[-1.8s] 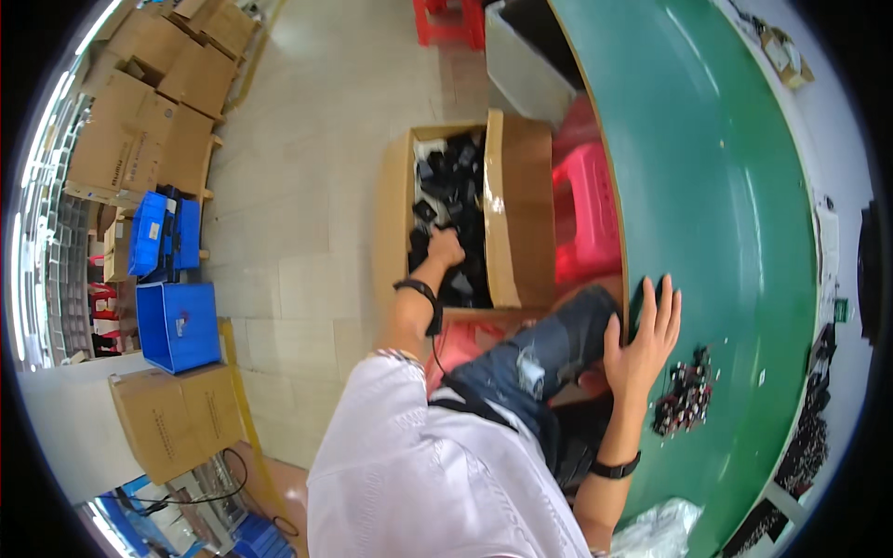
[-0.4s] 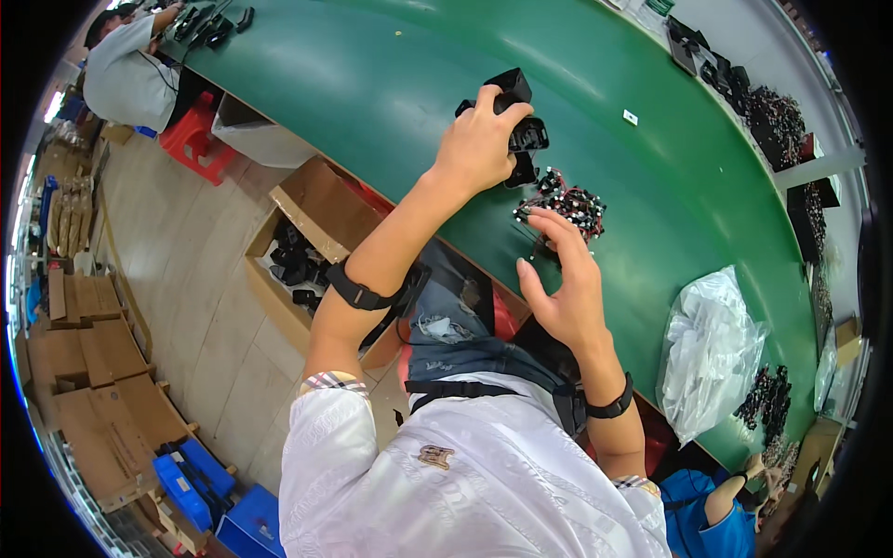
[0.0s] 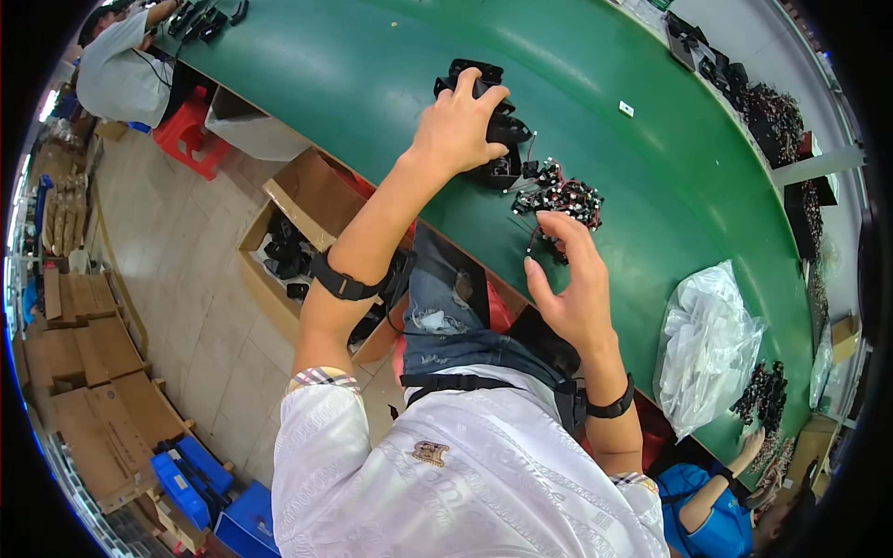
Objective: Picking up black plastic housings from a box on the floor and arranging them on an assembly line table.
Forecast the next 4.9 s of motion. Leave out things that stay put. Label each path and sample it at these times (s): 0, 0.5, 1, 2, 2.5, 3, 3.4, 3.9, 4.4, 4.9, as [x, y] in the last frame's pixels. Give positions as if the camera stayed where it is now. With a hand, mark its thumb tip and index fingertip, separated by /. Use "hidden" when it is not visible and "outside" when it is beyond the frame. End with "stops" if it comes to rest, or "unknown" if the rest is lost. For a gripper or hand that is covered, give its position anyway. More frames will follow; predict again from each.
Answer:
bunch of black plastic housings: hidden hidden [339, 296] [328, 265] [332, 267] [328, 266] [328, 268] [312, 294] [327, 319] [319, 301]
left hand: [495, 148]/[502, 93] [292, 228]/[284, 221] [368, 300]/[335, 289] [349, 265]/[323, 250] [356, 274]/[328, 255] [348, 265]/[334, 251] [349, 273]/[334, 257] [327, 292]/[316, 283] [333, 312]/[329, 311] [338, 306]/[303, 291]
right hand: [534, 266]/[546, 221] [462, 267]/[457, 248] [467, 229]/[461, 223] [475, 229]/[471, 223] [477, 229]/[472, 221] unknown

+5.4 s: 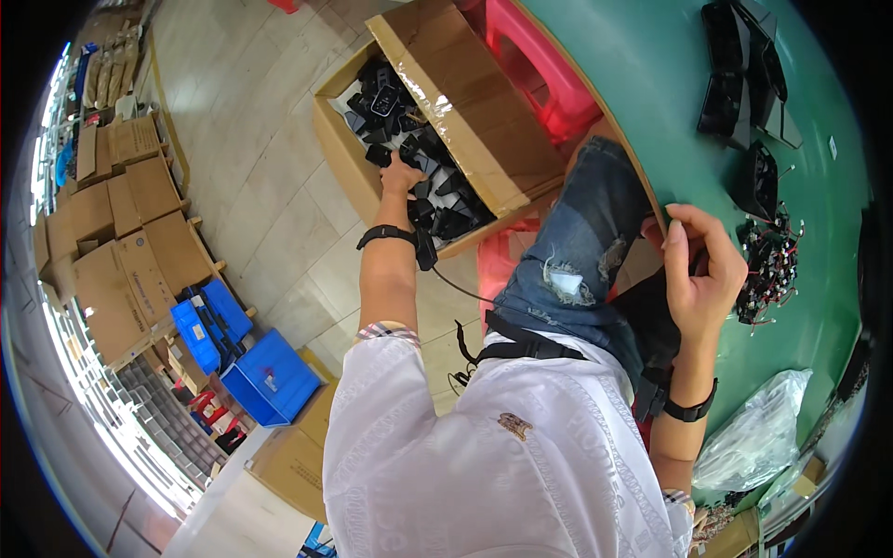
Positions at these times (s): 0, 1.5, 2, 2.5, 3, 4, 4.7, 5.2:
bunch of black plastic housings: [405, 162] [426, 168] [427, 145] [436, 147] [438, 147] [440, 155] [443, 146] [436, 137]
left hand: [427, 176]/[394, 149] [453, 157]/[432, 143] [443, 144]/[425, 137] [450, 153]/[429, 141] [451, 151]/[434, 137] [465, 162]/[428, 137] [461, 147]/[430, 133] [455, 133]/[421, 127]

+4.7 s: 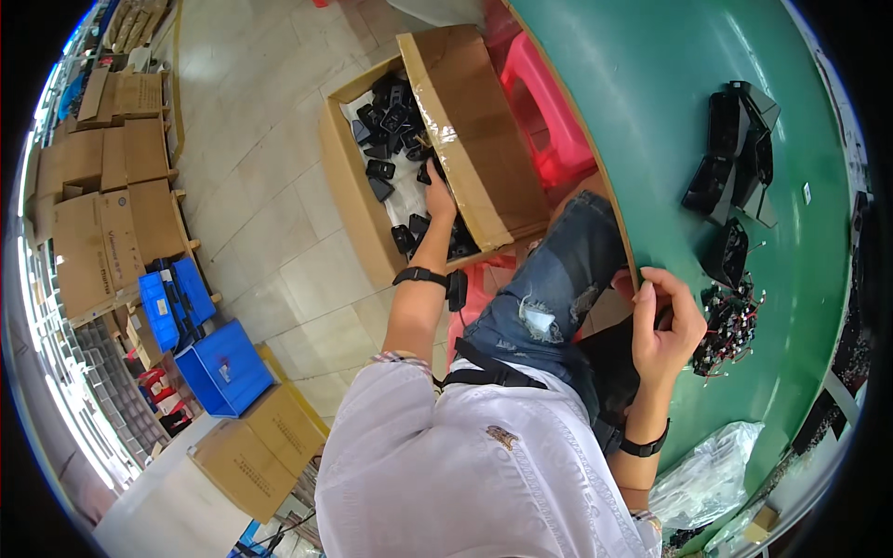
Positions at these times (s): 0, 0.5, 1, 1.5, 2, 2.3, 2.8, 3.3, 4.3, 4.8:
bunch of black plastic housings: [433, 173] [427, 164] [390, 181] [769, 200] [804, 237] [793, 221] [776, 226] [775, 227] [783, 251] [783, 251]
bunch of black plastic housings: hidden hidden hidden hidden hidden hidden hidden hidden [426, 218] [445, 214]
left hand: [450, 177]/[422, 159] [447, 163]/[415, 151] [410, 188]/[391, 167] [757, 268]/[819, 125] [784, 264]/[830, 255] [768, 248]/[818, 239] [741, 250]/[799, 248] [753, 248]/[787, 222] [434, 206]/[404, 187] [463, 223]/[444, 194]
right hand: [645, 283]/[646, 274] [647, 282]/[648, 273] [641, 279]/[644, 268] [641, 329]/[647, 320] [681, 387]/[685, 379] [678, 386]/[681, 379] [679, 385]/[682, 377] [679, 386]/[682, 379] [686, 381]/[688, 372] [699, 381]/[703, 371]

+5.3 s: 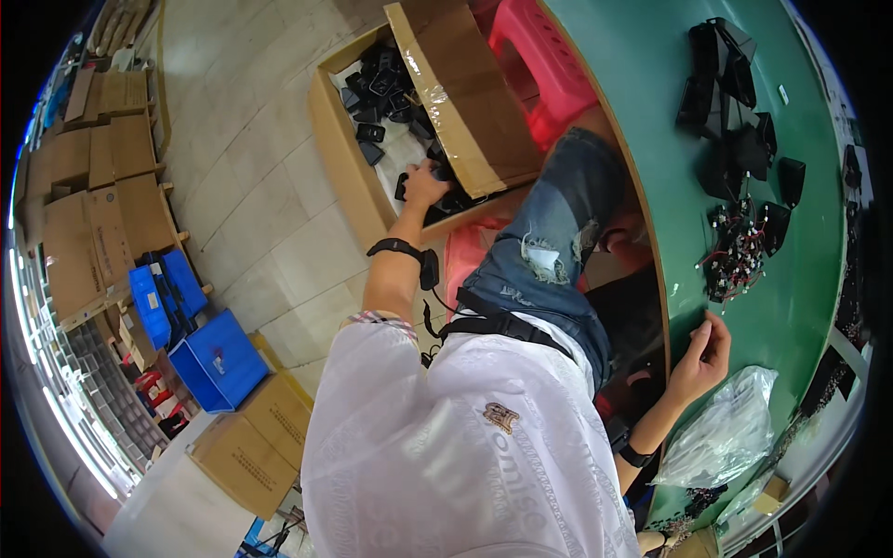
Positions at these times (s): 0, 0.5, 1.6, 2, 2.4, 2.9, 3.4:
bunch of black plastic housings: [437, 176] [402, 173] [418, 193] [422, 194] [380, 160] [789, 335] [757, 317]
left hand: [446, 186]/[430, 165] [413, 174]/[403, 160] [434, 214]/[404, 178] [432, 213]/[416, 183] [405, 168]/[381, 150] [756, 332]/[797, 314] [761, 341]/[796, 331]
right hand: [707, 322]/[708, 312] [708, 321]/[709, 311] [705, 323]/[706, 313] [705, 322]/[706, 312] [698, 323]/[700, 313] [701, 343]/[706, 336] [695, 350]/[701, 342]

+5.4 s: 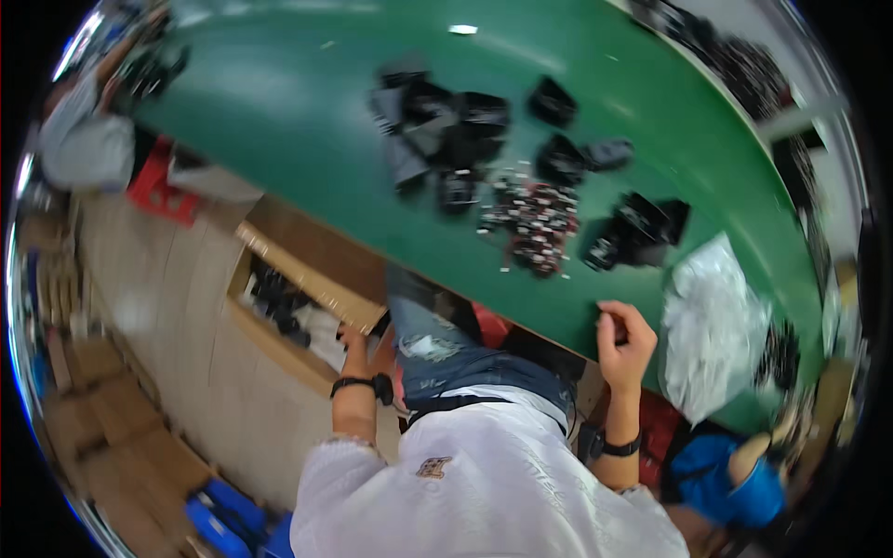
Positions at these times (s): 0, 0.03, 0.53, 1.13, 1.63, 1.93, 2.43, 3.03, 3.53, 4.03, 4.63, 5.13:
bunch of black plastic housings: [345, 335] [345, 339] [356, 326] [357, 319] [361, 309] [365, 312] [367, 304] [366, 310] [381, 302] [389, 314] [385, 321] [381, 321]
left hand: [365, 329]/[348, 324] [366, 325]/[348, 321] [370, 308]/[346, 308] [364, 306]/[353, 306] [365, 313]/[351, 307] [369, 317]/[351, 309] [367, 305]/[357, 308] [360, 308]/[361, 312] [383, 291]/[365, 306] [392, 302]/[391, 291] [396, 305]/[394, 304] [391, 316]/[386, 314]
right hand: [608, 315]/[605, 308] [608, 315]/[605, 307] [621, 303]/[618, 293] [627, 300]/[623, 290] [625, 299]/[623, 290] [625, 298]/[621, 289] [625, 300]/[622, 290] [626, 298]/[623, 289] [627, 300]/[625, 292] [616, 305]/[620, 297] stops

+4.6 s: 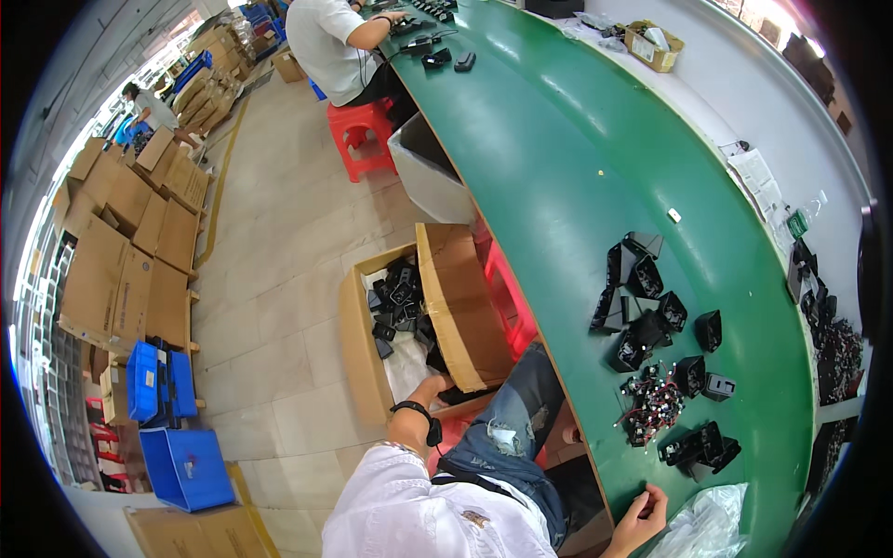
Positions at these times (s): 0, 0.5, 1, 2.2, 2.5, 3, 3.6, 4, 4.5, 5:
bunch of black plastic housings: [445, 388] [443, 386] [444, 382] [408, 386] [371, 340] [574, 222] [602, 235] [580, 245] stops
left hand: [467, 385]/[463, 382] [457, 389]/[452, 384] [460, 393]/[453, 385] [419, 378]/[416, 383] [377, 323]/[381, 322] [572, 239]/[565, 188] [604, 242]/[592, 195] [567, 219]/[564, 200] [420, 368]/[395, 353] [440, 359]/[424, 346]

